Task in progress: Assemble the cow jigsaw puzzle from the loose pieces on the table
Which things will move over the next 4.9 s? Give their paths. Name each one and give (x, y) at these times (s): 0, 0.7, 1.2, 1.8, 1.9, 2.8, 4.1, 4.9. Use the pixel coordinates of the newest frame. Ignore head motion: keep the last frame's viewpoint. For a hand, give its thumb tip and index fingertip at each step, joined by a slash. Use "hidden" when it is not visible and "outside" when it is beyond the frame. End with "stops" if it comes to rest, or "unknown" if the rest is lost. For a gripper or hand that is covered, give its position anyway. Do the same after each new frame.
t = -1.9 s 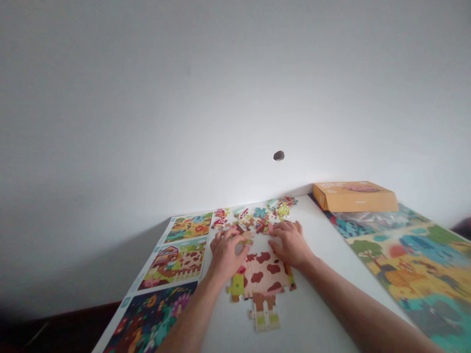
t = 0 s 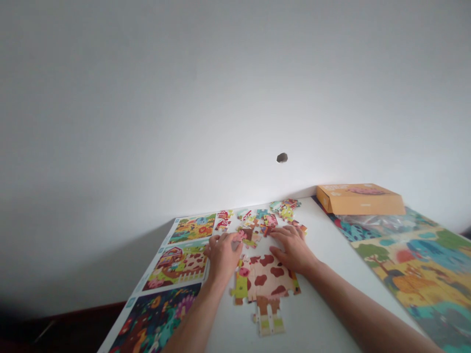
left hand: (238, 243)/(239, 237) (239, 240)/(237, 243) (254, 252)/(257, 247) (253, 252)/(256, 242) (255, 256)/(257, 242) (255, 258)/(262, 248) (249, 249)/(250, 248) (244, 245)/(247, 243)
right hand: (273, 248)/(269, 235) (273, 249)/(269, 235) (273, 251)/(268, 236) (278, 242)/(273, 231) (279, 243)/(274, 232) (301, 238)/(291, 225) (273, 249)/(266, 239) (276, 244)/(270, 236)

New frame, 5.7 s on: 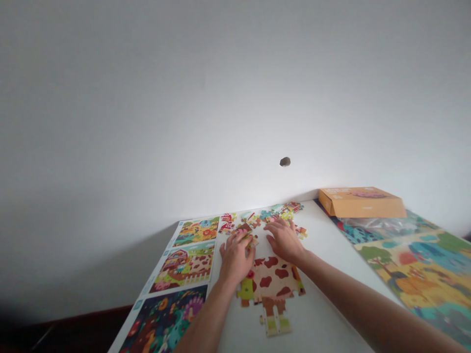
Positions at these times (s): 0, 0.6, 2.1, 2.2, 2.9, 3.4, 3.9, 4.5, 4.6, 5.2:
white fence puzzle piece: (265, 216) (256, 217) (275, 253) (277, 252) (281, 277) (282, 291) (283, 303) stops
partly assembled cow puzzle: (273, 280) (273, 280) (273, 280) (273, 280) (266, 274) stops
left hand: (251, 247)/(253, 239) (252, 249)/(254, 240) (269, 265)/(264, 248) (273, 278)/(268, 248) (252, 274)/(277, 265) (260, 275)/(275, 269) (258, 275)/(274, 265) (267, 279)/(272, 268) (267, 279)/(272, 268) (261, 276)/(273, 262)
right hand: (268, 236)/(263, 230) (261, 220)/(262, 223) (279, 244)/(276, 236) (280, 244)/(277, 237) (281, 262)/(274, 261) (282, 275)/(274, 274) (283, 284)/(277, 286) (282, 285)/(277, 276) (282, 285)/(277, 277) (287, 303)/(280, 286)

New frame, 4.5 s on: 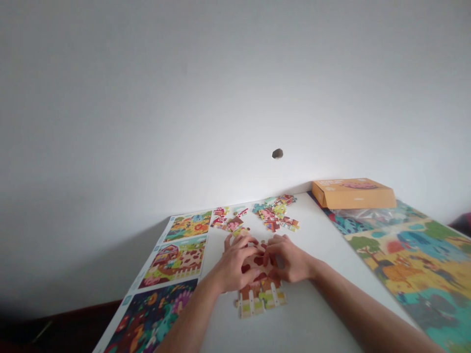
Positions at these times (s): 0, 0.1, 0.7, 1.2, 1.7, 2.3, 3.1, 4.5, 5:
white fence puzzle piece: (272, 295) (272, 296) (272, 296) (274, 299) (277, 295) (265, 280) (249, 243) (267, 240) (267, 239)
left hand: (258, 271)/(263, 261) (258, 271)/(263, 261) (252, 268)/(265, 255) (251, 268)/(264, 255) (249, 268)/(258, 251) (252, 262)/(259, 252) (241, 241)/(245, 236) unknown
right hand: (273, 277)/(268, 268) (273, 277)/(268, 269) (278, 294)/(271, 278) (279, 310)/(262, 285) (283, 307)/(275, 287) (268, 274)/(264, 260) (266, 286)/(257, 253) (272, 234)/(279, 244) (272, 235)/(279, 244)

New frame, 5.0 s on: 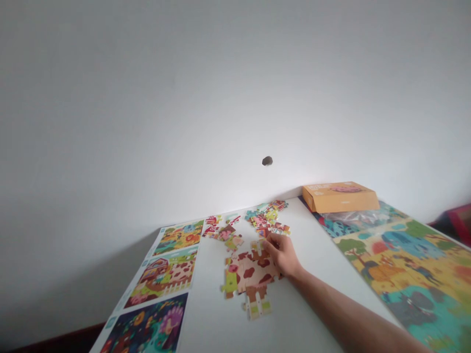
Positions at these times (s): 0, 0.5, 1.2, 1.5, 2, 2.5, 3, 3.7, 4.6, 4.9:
white fence puzzle piece: (258, 247) (259, 245) (251, 251) (252, 255) (252, 261) (267, 267) (273, 288) (275, 284) (256, 278) (250, 271)
right hand: (263, 242)/(270, 252) (263, 240)/(270, 251) (257, 262)/(264, 262) (255, 263)/(266, 267) (257, 253)/(257, 253) (267, 253)/(264, 253) (268, 277)/(271, 275) (273, 255)/(271, 258) (252, 267)/(259, 264) (258, 251)/(255, 256)

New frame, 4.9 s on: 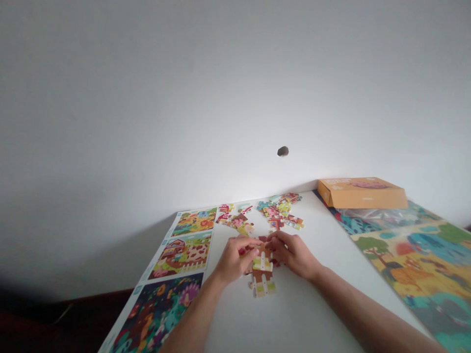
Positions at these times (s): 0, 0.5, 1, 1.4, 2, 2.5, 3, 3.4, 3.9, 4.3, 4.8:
white fence puzzle piece: (263, 259) (253, 277) (251, 282) (258, 269) (260, 251) (262, 251) (260, 264) (247, 285) (251, 285) (248, 289) (250, 290)
left hand: (258, 252)/(263, 246) (256, 262)/(259, 263) (256, 265)/(261, 270) (259, 251)/(261, 249) (253, 246)/(256, 244) (256, 250)/(259, 240) (259, 255)/(257, 251) (251, 268)/(250, 269) (251, 265)/(246, 270) (246, 249)/(254, 247) (250, 256)/(261, 248)
right hand: (271, 241)/(267, 245) (274, 271)/(265, 260) (278, 269)/(269, 259) (268, 259)/(268, 262) (268, 246)/(274, 258) (269, 242)/(272, 253) (266, 250)/(273, 261) (269, 256)/(266, 262) (270, 258)/(265, 261) (267, 275)/(257, 269) (260, 285)/(256, 287)

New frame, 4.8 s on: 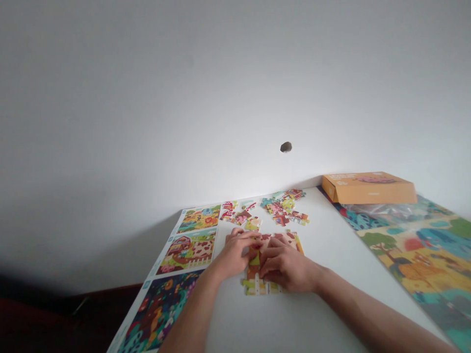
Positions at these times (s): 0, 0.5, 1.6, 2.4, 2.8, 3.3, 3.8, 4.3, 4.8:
left hand: (254, 252)/(265, 244) (251, 263)/(265, 246) (254, 272)/(265, 246) (254, 271)/(255, 265) (254, 271)/(256, 267) (256, 272)/(253, 268) (253, 278)/(258, 262) (255, 283)/(264, 256) (265, 282)/(267, 246)
right hand: (264, 280)/(261, 282) (268, 278)/(264, 282) (270, 270)/(267, 272) (268, 275)/(263, 277) (274, 263)/(270, 264) (270, 272)/(271, 268) stops

